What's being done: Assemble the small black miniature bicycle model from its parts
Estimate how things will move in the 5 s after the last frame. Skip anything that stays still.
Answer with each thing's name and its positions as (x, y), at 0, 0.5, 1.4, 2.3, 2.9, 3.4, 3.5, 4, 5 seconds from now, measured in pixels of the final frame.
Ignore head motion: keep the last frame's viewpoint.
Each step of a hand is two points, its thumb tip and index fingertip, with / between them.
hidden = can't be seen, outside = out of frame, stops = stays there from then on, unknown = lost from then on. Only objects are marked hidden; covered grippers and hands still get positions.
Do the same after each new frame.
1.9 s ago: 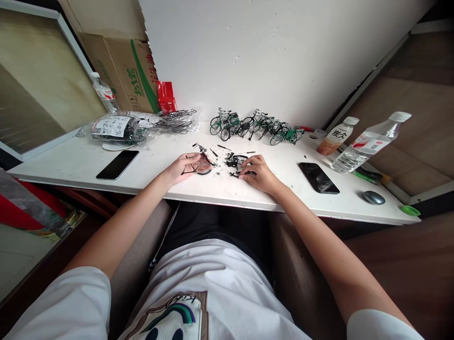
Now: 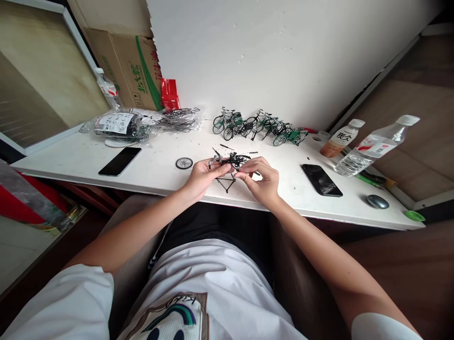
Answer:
left hand: (232, 166)/(228, 161) (233, 166)/(229, 164) (236, 175)/(234, 168) (239, 181)/(240, 172) (237, 173)/(231, 172) (237, 166)/(231, 177) (236, 166)/(230, 178) (237, 164)/(233, 177) (237, 174)/(238, 168)
right hand: (235, 175)/(240, 175) (235, 176)/(239, 175) (242, 177)/(241, 183) (245, 180)/(246, 185) (236, 180)/(238, 178) (235, 179)/(237, 178) (235, 178)/(238, 178) (235, 177)/(238, 177) (234, 183)/(243, 179)

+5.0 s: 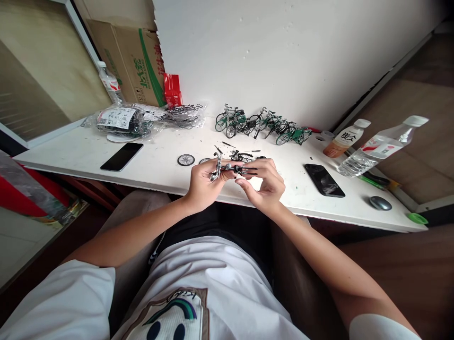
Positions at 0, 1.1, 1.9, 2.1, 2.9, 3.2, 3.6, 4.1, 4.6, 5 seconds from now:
black miniature bicycle frame: (231, 170) (231, 168) (230, 169) (227, 166) (196, 143) (197, 148) (198, 149) (201, 153) (213, 154) (214, 151)
left hand: (241, 171)/(241, 166) (238, 168)/(232, 173) (229, 157)/(226, 158) (240, 180)/(229, 149) (209, 142)/(204, 140) (204, 134)/(199, 138) (204, 137)/(201, 141) (210, 142)/(207, 145) (220, 152)/(218, 148) (222, 152)/(217, 145)
right hand: (237, 181)/(246, 177) (240, 174)/(240, 165) (246, 167)/(248, 166) (247, 163)/(248, 161) (234, 132)/(229, 142) (228, 159)/(224, 160) (228, 161)/(222, 161) (227, 162)/(225, 164) (231, 152)/(228, 154) (230, 135)/(227, 139)

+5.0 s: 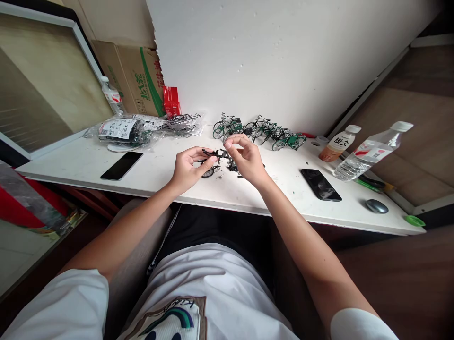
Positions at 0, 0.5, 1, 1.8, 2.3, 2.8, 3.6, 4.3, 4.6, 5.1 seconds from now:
black miniature bicycle frame: (211, 159) (211, 157) (211, 158) (211, 159) (210, 158) (210, 161) (210, 164) (209, 169) (212, 174) (215, 176)
left hand: (218, 159)/(213, 153) (217, 157)/(214, 152) (219, 157)/(214, 152) (219, 157)/(214, 153) (218, 156)/(214, 152) (217, 154)/(213, 152) (217, 155)/(215, 154) (214, 158)/(211, 159) (218, 161)/(217, 162) (225, 166)/(222, 166)
right hand: (225, 144)/(223, 147) (219, 148)/(218, 151) (218, 145)/(217, 155) (218, 146)/(217, 156) (216, 149)/(216, 152) (216, 153)/(215, 149) (218, 154)/(220, 153) (257, 156)/(255, 157) (254, 168)/(259, 168) (255, 172)/(253, 168)

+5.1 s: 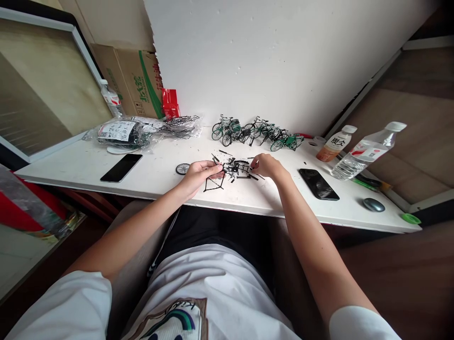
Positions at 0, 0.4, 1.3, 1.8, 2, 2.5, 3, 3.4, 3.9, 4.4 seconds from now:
black miniature bicycle frame: (214, 177) (207, 179) stops
small thin screwdriver: (256, 174) (240, 155) (227, 160) (226, 160) (226, 160) stops
left hand: (224, 167)/(221, 167) (215, 168)/(214, 169) stops
right hand: (254, 173)/(252, 169) (239, 153)/(241, 155) (230, 153)/(229, 152) (228, 154)/(228, 153) (229, 154)/(228, 153) (228, 155)/(228, 153) (228, 155)/(227, 154) (230, 152)/(224, 151) (225, 154)/(227, 156) (227, 153)/(225, 150)

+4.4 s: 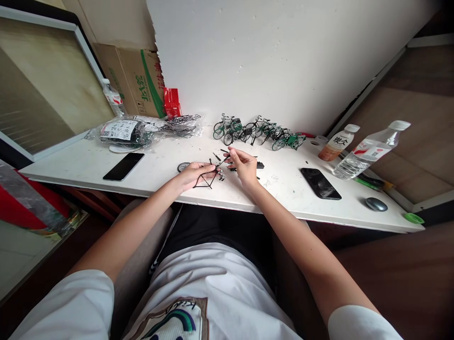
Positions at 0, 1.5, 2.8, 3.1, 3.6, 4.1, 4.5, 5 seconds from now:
black miniature bicycle frame: (206, 178) (206, 172) (201, 157) stops
left hand: (215, 168)/(216, 167) (220, 169)/(216, 165) (209, 156)/(211, 153) (206, 154)/(209, 152) (204, 155)/(212, 155) (208, 155)/(211, 152) (204, 154)/(209, 156) (207, 157)/(210, 158)
right hand: (229, 152)/(227, 149) (226, 159)/(228, 160) (222, 157)/(222, 161) (220, 161)/(219, 159) (222, 153)/(219, 170) (220, 160)/(219, 162) (216, 161)/(215, 169) (216, 157)/(218, 166)

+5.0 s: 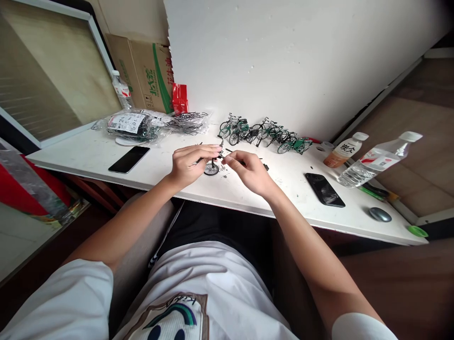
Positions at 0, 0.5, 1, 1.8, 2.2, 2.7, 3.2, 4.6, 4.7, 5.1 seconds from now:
right hand: (225, 156)/(226, 165) (226, 161)/(225, 164) (226, 155)/(226, 169) (229, 161)/(226, 160) (225, 162)/(222, 169) (227, 154)/(226, 167) (232, 160)/(229, 157) (226, 161)/(223, 165) (227, 162)/(223, 161) (228, 166)/(229, 168)

